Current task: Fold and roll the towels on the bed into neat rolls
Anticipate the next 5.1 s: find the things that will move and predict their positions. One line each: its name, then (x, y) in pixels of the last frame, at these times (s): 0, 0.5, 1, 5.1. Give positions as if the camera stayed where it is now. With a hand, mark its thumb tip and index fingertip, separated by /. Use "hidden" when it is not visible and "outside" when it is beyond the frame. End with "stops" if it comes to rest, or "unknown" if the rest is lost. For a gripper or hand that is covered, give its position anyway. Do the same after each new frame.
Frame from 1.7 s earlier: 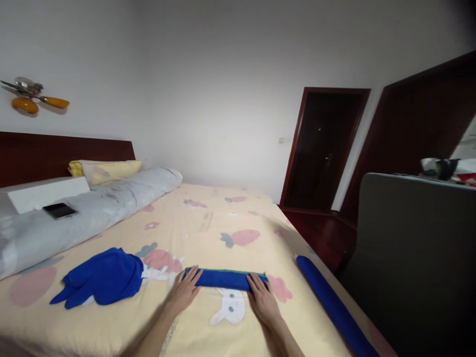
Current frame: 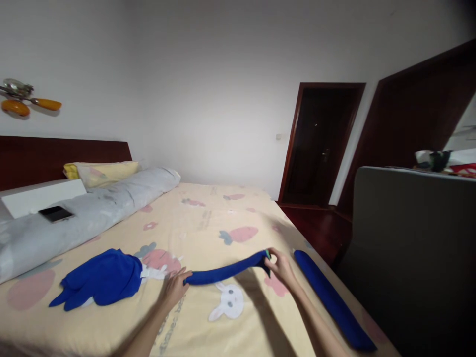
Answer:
blue towel with green trim: (227, 271) (251, 276) (289, 225) hidden
large blue towel: (110, 276) (110, 276) (110, 276) (125, 270)
small blue towel: (76, 295) (76, 295) (76, 295) (106, 303)
left hand: (186, 283)/(196, 273) (226, 322)/(235, 319) (231, 326)/(233, 306) (85, 231)/(104, 231)
right hand: (266, 256)/(263, 254) (247, 227)/(244, 224) (293, 193)/(292, 192) unknown

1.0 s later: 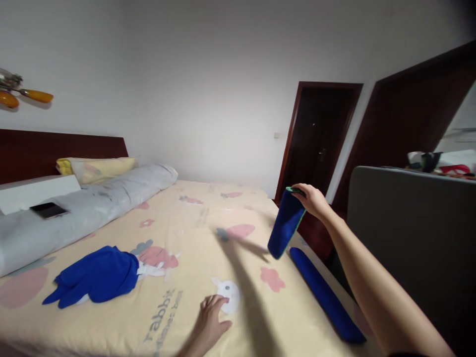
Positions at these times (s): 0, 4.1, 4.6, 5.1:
blue towel with green trim: (286, 223) hidden (284, 274) (284, 274)
large blue towel: (106, 273) (120, 268) (112, 256) (130, 283)
small blue towel: (69, 292) (100, 300) (69, 258) (85, 317)
left hand: (227, 321)/(229, 302) (79, 228)/(98, 228) (111, 205)/(101, 202) (185, 282)/(183, 276)

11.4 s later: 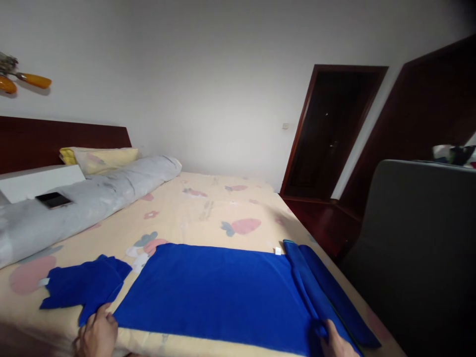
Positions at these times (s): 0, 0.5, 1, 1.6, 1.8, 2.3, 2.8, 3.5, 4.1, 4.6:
small blue towel: (88, 285) (88, 285) (88, 285) (74, 277) stops
left hand: (108, 311)/(109, 304) (130, 292)/(133, 287) (129, 290)/(121, 283) (118, 265)/(107, 267) (151, 253)/(151, 251) (158, 248)/(161, 244) (156, 246)/(153, 242) (118, 298)/(112, 301) (219, 287)/(222, 270) (151, 294)/(149, 277)

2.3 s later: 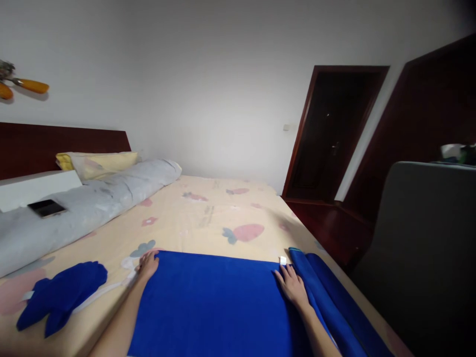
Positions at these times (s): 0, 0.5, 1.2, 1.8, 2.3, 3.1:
left hand: (155, 258)/(159, 253) (153, 256)/(150, 251) (110, 317)/(104, 320) (221, 303)/(224, 283) (147, 310)/(145, 291) (210, 273)/(210, 261)
right hand: (278, 275)/(279, 267) (274, 272)/(279, 263) (310, 348)/(299, 328) (224, 302)/(223, 283) (293, 329)/(292, 307) (225, 277)/(224, 265)

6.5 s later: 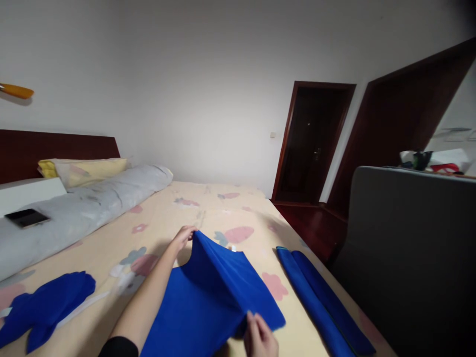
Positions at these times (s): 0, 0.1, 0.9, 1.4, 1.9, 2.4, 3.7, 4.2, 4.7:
large blue towel: (210, 293) (207, 288) (216, 253) (216, 256) (215, 240) (213, 254) (212, 304) (212, 295) (213, 292)
left hand: (201, 228)/(201, 227) (193, 220)/(194, 222) (175, 215)/(176, 212) (173, 215)/(168, 221) (181, 195)/(177, 202) (171, 263)/(169, 269) (183, 279)/(185, 268) (191, 265)/(191, 257) (188, 260)/(191, 251)

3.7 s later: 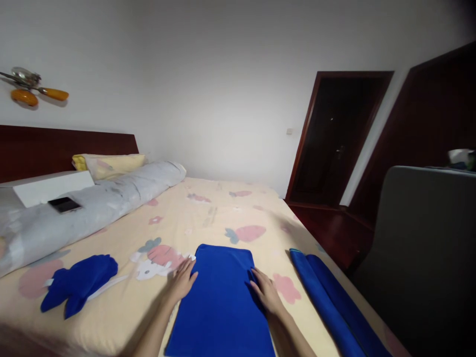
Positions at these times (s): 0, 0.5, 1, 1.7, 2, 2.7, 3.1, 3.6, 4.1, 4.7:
large blue towel: (222, 297) (222, 290) (222, 287) (223, 292) (223, 292) (223, 292) (223, 292) (223, 297) (223, 297) (224, 286)
left hand: (195, 271)/(196, 261) (201, 258)/(202, 251) (199, 253)/(203, 246) (223, 262)/(224, 252) (202, 262)/(202, 250) (192, 306)/(193, 286) (212, 327)/(215, 303) (162, 351)/(184, 334) (165, 339)/(178, 335) (175, 309)/(185, 294)
right hand: (252, 280)/(251, 270) (246, 262)/(248, 255) (248, 261)/(249, 252) (228, 262)/(228, 252) (242, 265)/(247, 255) (251, 307)/(257, 290) (226, 327)/(229, 303) outside/(261, 347) unknown

